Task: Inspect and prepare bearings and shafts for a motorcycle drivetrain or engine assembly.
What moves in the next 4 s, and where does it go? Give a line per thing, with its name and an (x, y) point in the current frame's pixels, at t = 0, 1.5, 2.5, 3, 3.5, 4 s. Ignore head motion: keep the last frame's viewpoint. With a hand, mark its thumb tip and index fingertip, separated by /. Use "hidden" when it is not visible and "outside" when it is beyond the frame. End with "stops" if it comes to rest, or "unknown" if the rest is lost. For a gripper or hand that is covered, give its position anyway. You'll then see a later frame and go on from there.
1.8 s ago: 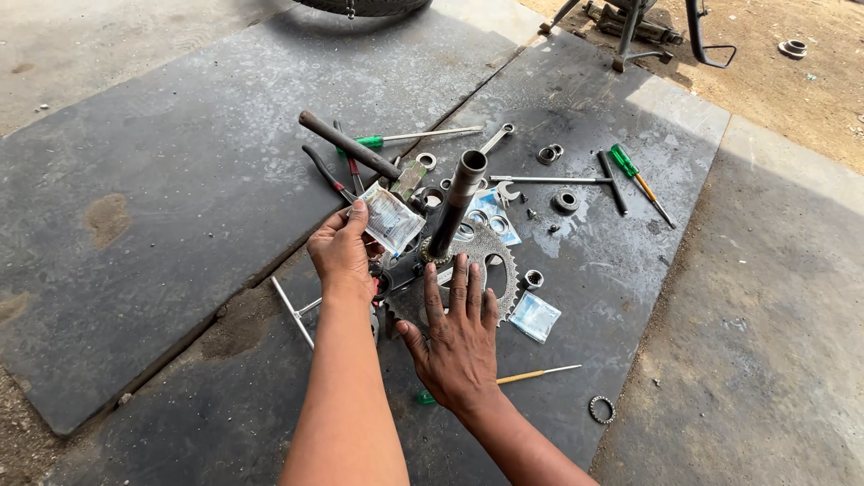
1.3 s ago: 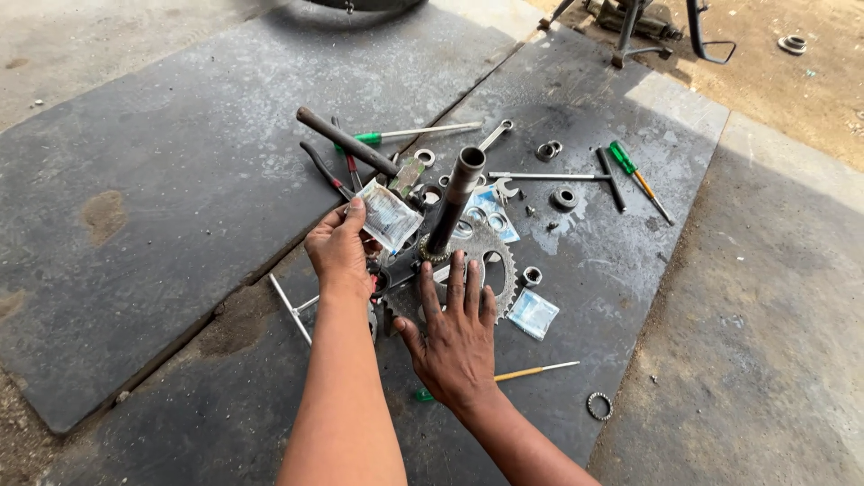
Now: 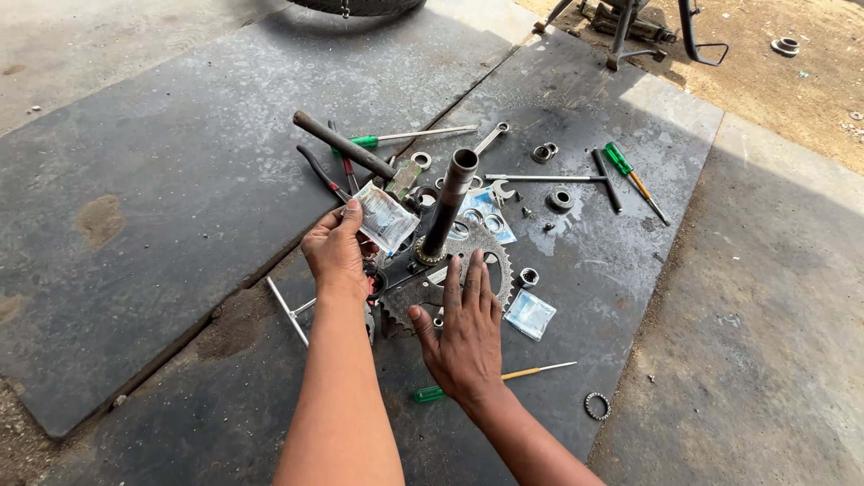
black steering stem with fork clamp: (439, 232) (439, 232) (439, 232) (445, 242) (383, 50) (399, 80)
small clear grease packet: (385, 217) (384, 179) (485, 169) (538, 175) (569, 175) (618, 196)
left hand: (354, 200)/(361, 206) (344, 160)/(354, 162) (341, 154)/(325, 132) (476, 256)/(469, 251) (406, 41)/(402, 46) (414, 82)/(411, 84)
right hand: (409, 307)/(455, 257) (518, 113)/(505, 79) (494, 170)/(503, 147) (548, 178)/(551, 145) (586, 173)/(581, 139) (631, 194)/(631, 162)

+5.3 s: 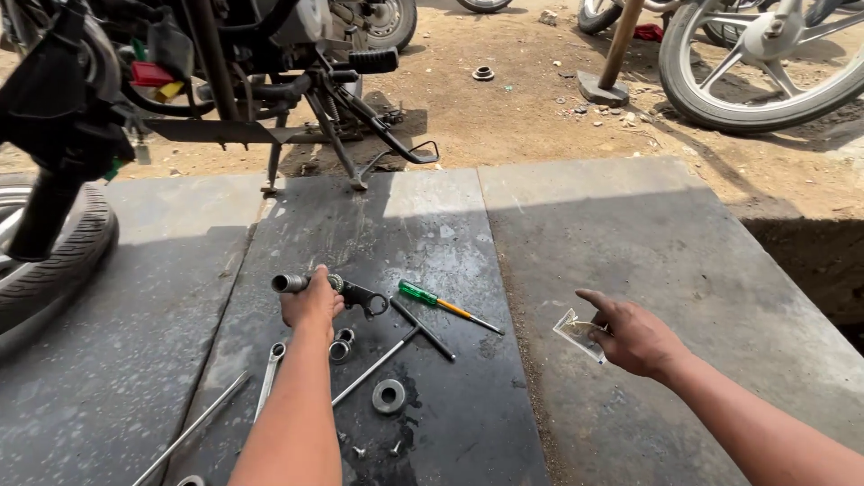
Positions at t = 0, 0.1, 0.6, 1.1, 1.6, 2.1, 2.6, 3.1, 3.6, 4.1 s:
black steering stem with fork clamp: (321, 283) (328, 285) (337, 261) (351, 286) stops
small clear grease packet: (581, 336) (583, 336) (572, 335) (527, 358) (481, 432) (521, 411) (498, 421) (488, 421) (419, 450) (411, 467)
left hand: (322, 267)/(324, 283) (330, 263)/(330, 279) (341, 260)/(330, 251) (303, 354)/(299, 342) outside outside outside outside (418, 443)/(416, 444) (406, 459)/(402, 471)
right hand: (594, 335)/(580, 291) (596, 334)/(584, 289) (585, 333)/(575, 289) (542, 349)/(521, 296) (492, 411)/(443, 363) (524, 387)/(480, 343) (509, 403)/(466, 354) (494, 403)/(457, 354) (443, 443)/(416, 358) (433, 455)/(406, 375)

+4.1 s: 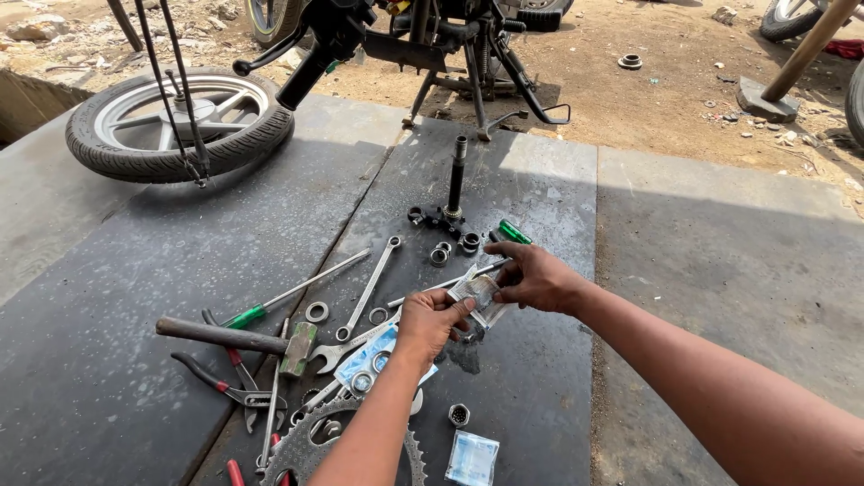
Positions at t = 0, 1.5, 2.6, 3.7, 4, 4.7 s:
small clear grease packet: (479, 297) (450, 216) (452, 225) stops
left hand: (473, 302)/(468, 311) (310, 351)/(314, 354) (371, 281)/(357, 307) (380, 320)/(367, 322) (393, 330)/(382, 331) (362, 285)/(345, 292)
right hand: (495, 300)/(487, 249) (450, 227)/(471, 217) (454, 235)/(434, 228) (511, 266)/(502, 266) (499, 278)/(484, 273) (494, 311)/(477, 291)

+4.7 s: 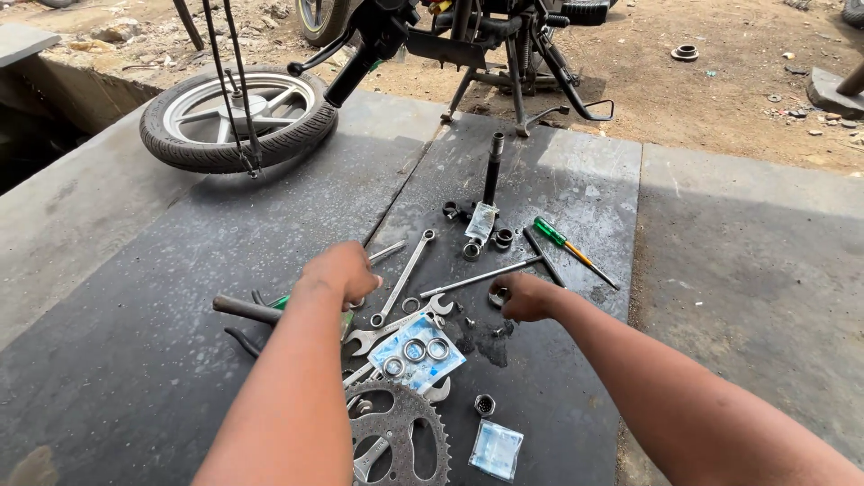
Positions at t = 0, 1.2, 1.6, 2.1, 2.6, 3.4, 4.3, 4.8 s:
shiny steel bearing race: (414, 350) (414, 350) (414, 350) (414, 350) (414, 350) (414, 350) (406, 353) (410, 323)
shiny steel bearing race: (437, 350) (437, 350) (437, 350) (437, 350) (437, 350) (437, 350) (423, 338) (415, 331)
left hand: (378, 284)/(363, 289) (391, 244)/(391, 255) (308, 259)/(299, 276) (333, 276)/(328, 272) (360, 317)/(355, 316) (335, 326)/(330, 323) (390, 371)/(369, 341) (376, 353)/(371, 338)
right hand: (509, 312)/(493, 292) (456, 255)/(461, 243) (491, 280)/(477, 279) (460, 300)/(446, 301) (428, 328)/(405, 304) (422, 321)/(401, 311) (422, 344)/(381, 338) (406, 321)/(381, 294)

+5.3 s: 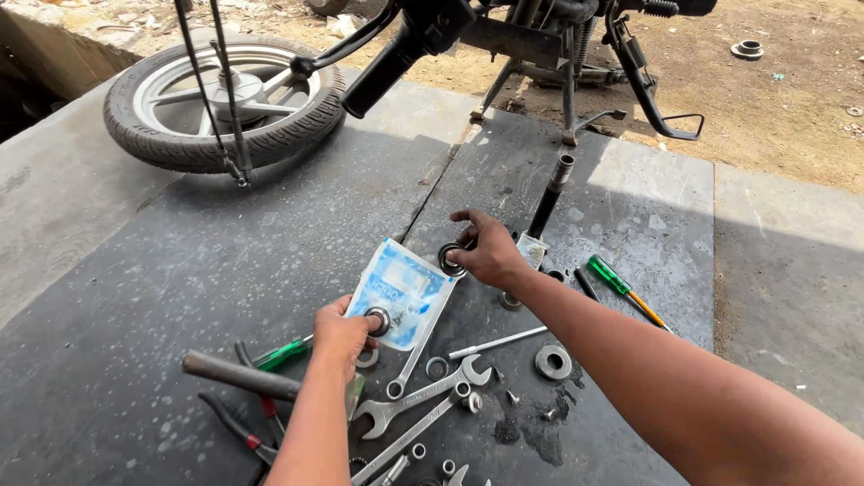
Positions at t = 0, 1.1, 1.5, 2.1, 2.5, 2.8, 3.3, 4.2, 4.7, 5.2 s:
large blue and white plastic pouch: (401, 293) (406, 235) (402, 248) stops
small shiny bearing race: (377, 321) (407, 248) (390, 263) stops
shiny steel bearing race: (452, 258) (412, 240) stops
shiny steel bearing race: (455, 263) (424, 244) (418, 257) stops
thick grey bearing cone: (552, 362) (552, 362) (552, 362) (548, 378) (449, 252) (430, 239) (430, 252) stops
small chrome collar nut: (473, 402) hidden hidden hidden (386, 274) (391, 252) (396, 267) stops
thin dark metal ring: (436, 367) (436, 367) (436, 367) (436, 367) (436, 367) (436, 367) (436, 367) (432, 382) (432, 351) (423, 243)
left hand: (380, 321)/(378, 307) (398, 252)/(389, 244) (469, 412)/(468, 396) (453, 434)/(454, 428) (388, 279)/(388, 269) (394, 257)/(390, 247) (383, 292)/(389, 277) (355, 386)/(365, 375) (339, 388)/(348, 383) (338, 377)/(343, 373)
right hand: (449, 259)/(451, 221) (423, 229)/(425, 195) (449, 277)/(435, 260) (557, 399)/(528, 368) (452, 267)/(441, 230) (439, 265)/(431, 226) (488, 279)/(473, 250) (452, 384)/(407, 375) (429, 363)/(397, 345) (412, 240)/(408, 219)

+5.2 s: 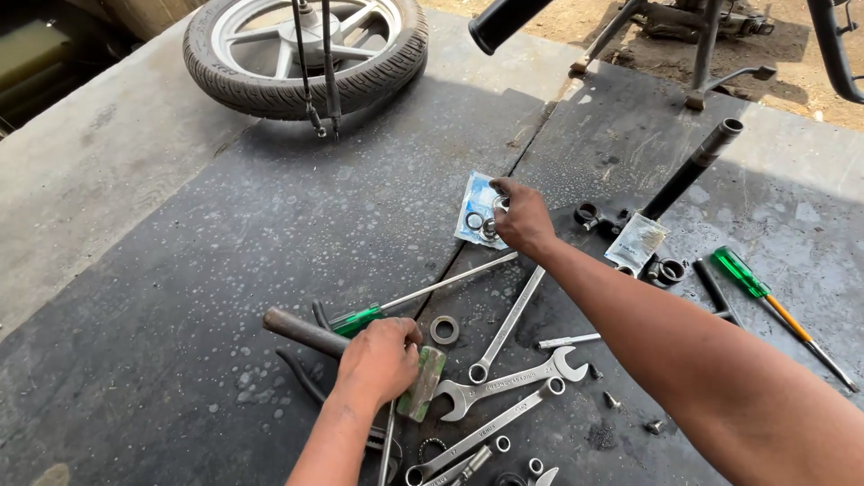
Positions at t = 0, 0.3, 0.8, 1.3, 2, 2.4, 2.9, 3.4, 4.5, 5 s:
large chrome hex cap nut: hidden hidden hidden (568, 294) (591, 252) stops
left hand: (413, 348)/(418, 343) (414, 354)/(419, 344) (444, 360)/(453, 353) (428, 361)/(438, 357) (410, 359)/(418, 349) (398, 376)/(408, 368) (423, 364)/(431, 357) (437, 352)/(442, 345) (502, 344)/(508, 340) (486, 329)/(491, 327)
right hand: (496, 207)/(494, 183) (532, 245)/(519, 219) outside (566, 310)/(553, 287) (517, 419)/(492, 408) outside (554, 397)/(547, 393) (588, 379)/(582, 354) (636, 459)/(634, 433) (560, 267)/(569, 266)

